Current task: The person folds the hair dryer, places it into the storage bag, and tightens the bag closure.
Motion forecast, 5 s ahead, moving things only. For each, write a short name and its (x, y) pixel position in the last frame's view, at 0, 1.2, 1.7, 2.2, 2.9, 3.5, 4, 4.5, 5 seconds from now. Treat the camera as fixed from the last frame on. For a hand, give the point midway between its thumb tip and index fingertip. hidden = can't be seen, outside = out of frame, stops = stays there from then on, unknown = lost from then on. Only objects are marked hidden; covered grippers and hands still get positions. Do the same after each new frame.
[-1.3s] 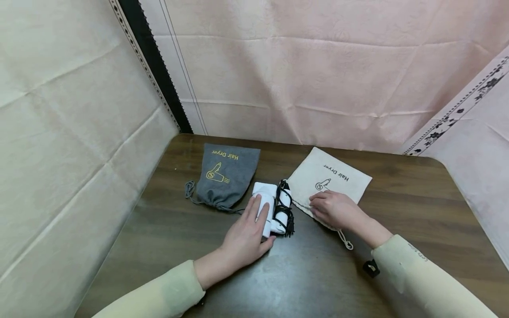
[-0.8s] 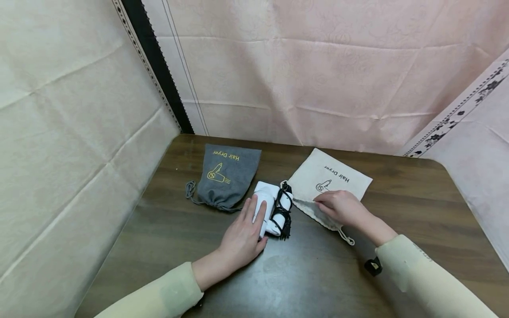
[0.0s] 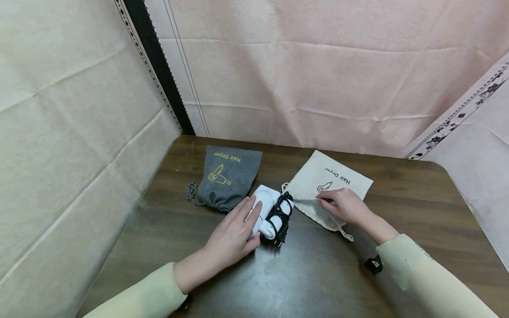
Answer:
white folded hair dryer with black cord: (270, 213) (300, 218) (300, 213) (299, 211) (301, 210) (299, 211) (293, 207) (293, 205) (297, 202)
left hand: (258, 218) (288, 221) (291, 213) (289, 207) (292, 204) (293, 209) (281, 206) (284, 202) (292, 196)
right hand: (316, 201) (315, 197) (314, 199) (312, 202) (312, 203) (308, 206) (308, 205) (305, 200) (304, 198)

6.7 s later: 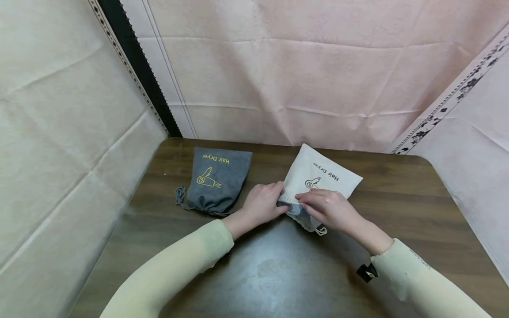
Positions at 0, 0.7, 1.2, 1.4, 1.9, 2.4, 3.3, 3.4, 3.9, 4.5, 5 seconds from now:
left hand: (284, 202) (284, 201) (274, 202) (274, 204) (273, 203) (267, 198) (255, 184) (253, 183) (236, 182) (249, 196) (255, 210)
right hand: (301, 205) (310, 208) (334, 226) (335, 235) (332, 231) (340, 237) (383, 224) (388, 221) (405, 218) (414, 206) (423, 210)

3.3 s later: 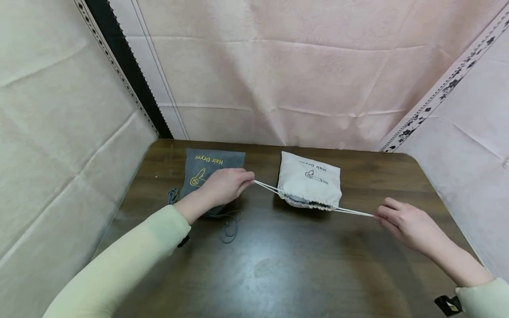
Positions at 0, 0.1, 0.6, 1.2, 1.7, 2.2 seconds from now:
left hand: (250, 184) (248, 183) (231, 183) (245, 197) (252, 210) (257, 200)
right hand: (376, 220) (381, 217) (395, 214) (403, 202) (411, 205) (378, 204)

